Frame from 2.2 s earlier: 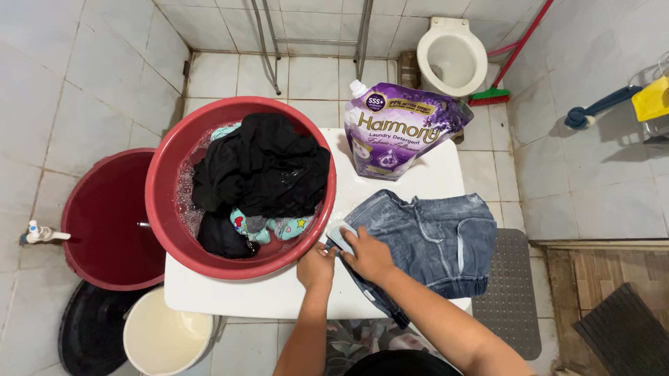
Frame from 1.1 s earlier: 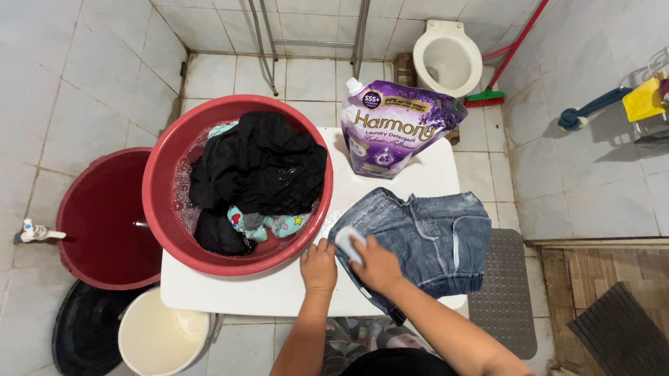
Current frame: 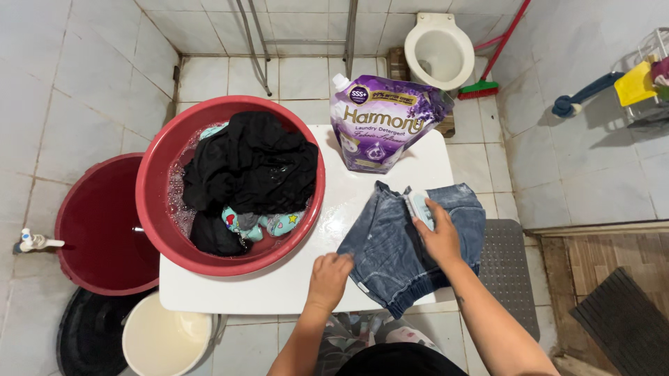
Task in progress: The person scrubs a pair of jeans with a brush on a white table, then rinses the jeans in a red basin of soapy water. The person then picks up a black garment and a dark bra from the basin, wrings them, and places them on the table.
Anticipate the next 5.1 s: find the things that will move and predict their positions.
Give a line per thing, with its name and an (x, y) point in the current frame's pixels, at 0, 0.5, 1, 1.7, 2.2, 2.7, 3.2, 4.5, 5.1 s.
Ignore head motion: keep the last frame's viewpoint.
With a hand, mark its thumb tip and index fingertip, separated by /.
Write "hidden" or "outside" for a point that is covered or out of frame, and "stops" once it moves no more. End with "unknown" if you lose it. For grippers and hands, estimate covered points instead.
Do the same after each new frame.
blue denim jean shorts: (411, 242) (413, 245) (414, 244) (415, 248) (415, 250) (417, 250) (425, 198) (411, 227) (406, 229)
white and light blue scrub brush: (420, 210) (380, 232) (369, 254) (410, 225) (427, 208) (453, 196) (482, 191) (434, 270) (447, 224)
left hand: (345, 271)/(351, 263) (349, 281)/(351, 276) (350, 280)/(352, 275) (342, 270)/(342, 268) (373, 243)/(369, 230) (385, 211)/(381, 211) (391, 213)/(385, 215) (370, 215)/(366, 215) (379, 223)/(378, 221)
right hand: (413, 220)/(426, 200) (381, 247)/(382, 227) (373, 273)/(368, 247) (409, 241)/(412, 220) (427, 226)/(437, 206) (446, 211)/(463, 195) (469, 207)/(494, 192) (435, 279)/(440, 268) (452, 230)/(445, 226)

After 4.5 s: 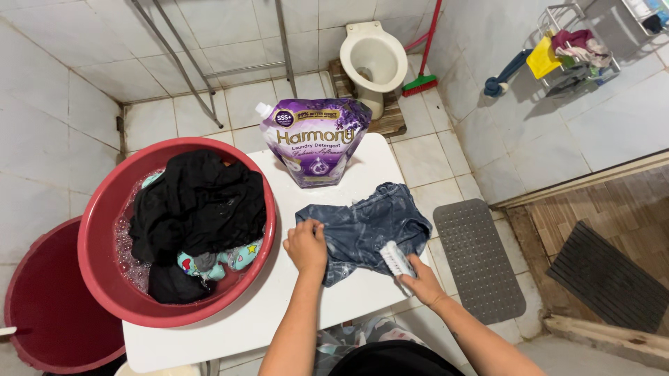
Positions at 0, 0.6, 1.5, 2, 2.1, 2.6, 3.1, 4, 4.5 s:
white and light blue scrub brush: (397, 265) (400, 219) (368, 229) (363, 252) (370, 235) (359, 242) (365, 238) (352, 265) (357, 231)
left hand: (323, 226)/(319, 227) (330, 233)/(330, 231) (350, 249)/(351, 245) (337, 270)/(340, 264) (330, 273)/(336, 267) (323, 271)/(327, 265) (326, 275)/(327, 264) (335, 287)/(326, 266) (332, 240)/(316, 233)
right hand: (399, 274)/(403, 262) (405, 224)/(399, 221) (371, 245)/(366, 223) (373, 266)/(360, 246) (376, 250)/(364, 229) (368, 259)/(353, 240) (369, 255)/(359, 235) (358, 281)/(350, 259) (358, 248)/(360, 222)

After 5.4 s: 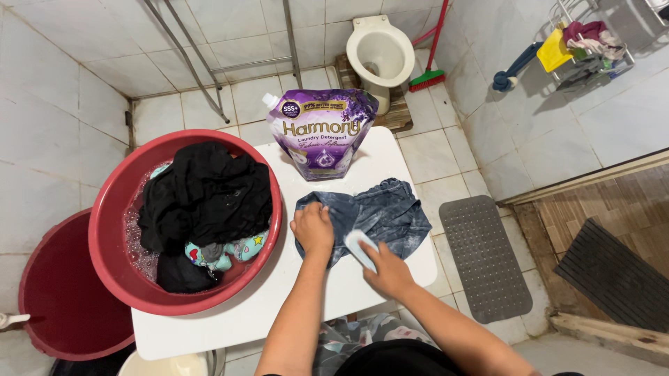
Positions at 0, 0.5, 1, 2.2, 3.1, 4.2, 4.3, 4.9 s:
blue denim jean shorts: (365, 219) (365, 220) (371, 216) (373, 240) stops
white and light blue scrub brush: (362, 249) (376, 262) (398, 252) (401, 223) (356, 252) (376, 242) (395, 227) (369, 234)
left hand: (326, 208)/(321, 208) (353, 211)/(355, 194) (364, 203)/(360, 204) (334, 246)/(332, 251) (334, 252)/(332, 255) (334, 261)/(331, 263) stops
right hand: (366, 271)/(361, 241) (384, 282)/(387, 256) (405, 270)/(404, 243) (399, 237)/(404, 219) (357, 268)/(359, 247) (372, 258)/(378, 238) (388, 240)/(397, 223) (360, 251)/(367, 231)

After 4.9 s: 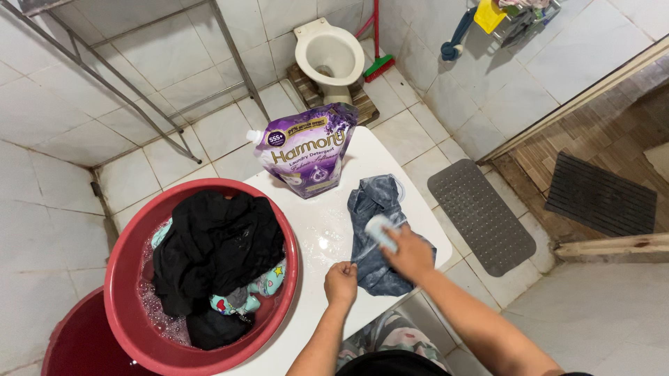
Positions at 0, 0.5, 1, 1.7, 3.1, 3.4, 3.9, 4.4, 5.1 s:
white and light blue scrub brush: (383, 232) (383, 240) (378, 253) (396, 249) (375, 257) (383, 248) (431, 232) (420, 266) (423, 252)
left hand: (355, 266)/(353, 272) (354, 267)/(351, 270) (351, 266)/(349, 269) (349, 267)/(346, 269) (349, 270)/(347, 273) (348, 269)/(346, 271) (336, 255)/(334, 257) (373, 260)/(368, 257) (390, 200)/(390, 204)
right hand: (379, 251)/(380, 230) (382, 260)/(382, 240) (380, 274)/(379, 251) (395, 267)/(396, 246) (375, 275)/(373, 252) (381, 268)/(383, 246) (425, 243)/(448, 225) (413, 275)/(415, 270) (421, 270)/(413, 248)

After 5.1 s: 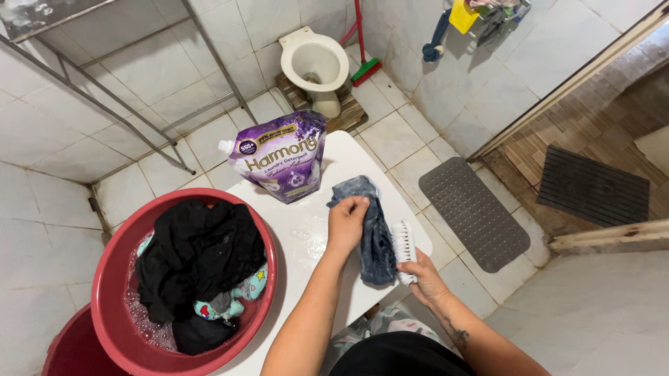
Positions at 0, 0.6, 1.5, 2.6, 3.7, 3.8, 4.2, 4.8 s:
blue denim jean shorts: (369, 228) (385, 198) (371, 207) stops
white and light blue scrub brush: (403, 250) (432, 168) (411, 244) (383, 250) (354, 254) (367, 252) (416, 241) (396, 242)
left hand: (366, 200)/(368, 204) (364, 164)/(359, 170) (338, 250)/(338, 232) (335, 251)/(332, 253) (337, 251)/(331, 253) (336, 251)/(331, 253) (335, 252)/(328, 252) (329, 252)/(328, 253)
right hand: (401, 267)/(395, 246) (430, 193)/(432, 171) (414, 260)/(417, 241) (381, 266)/(384, 241) (354, 271)/(357, 247) (364, 268)/(367, 246) (409, 250)/(429, 233) (393, 253)/(404, 232)

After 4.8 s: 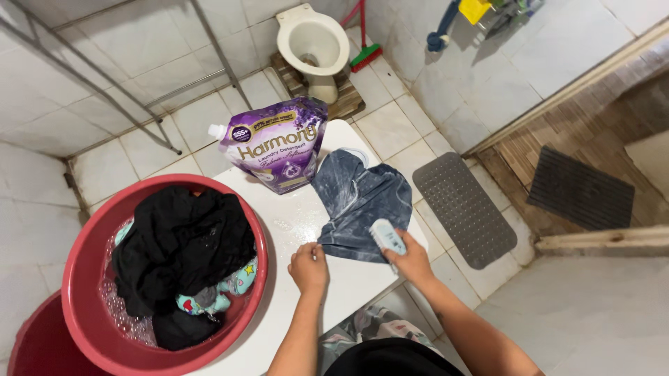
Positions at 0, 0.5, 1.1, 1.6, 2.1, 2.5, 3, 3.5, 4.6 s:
blue denim jean shorts: (362, 206) (354, 221) (357, 224) (358, 227) (359, 226) (360, 225) (364, 229) (370, 234) (359, 240)
white and light blue scrub brush: (388, 239) (352, 253) (371, 225) (384, 222) (387, 231) (371, 267) (393, 223) (380, 214) (384, 206)
left hand: (319, 247)/(318, 247) (311, 252)/(305, 263) (314, 252)/(308, 260) (314, 252)/(309, 261) (315, 252)/(309, 260) (315, 251)/(309, 259) (336, 266)/(330, 271) (362, 245)/(357, 254) (308, 231)/(305, 229)
right hand: (385, 250)/(397, 230) (354, 270)/(355, 240) (370, 240)/(370, 216) (382, 239)/(380, 215) (389, 248)/(388, 225) (380, 287)/(369, 262) (393, 237)/(399, 210) (385, 232)/(384, 204) (386, 217)/(391, 200)

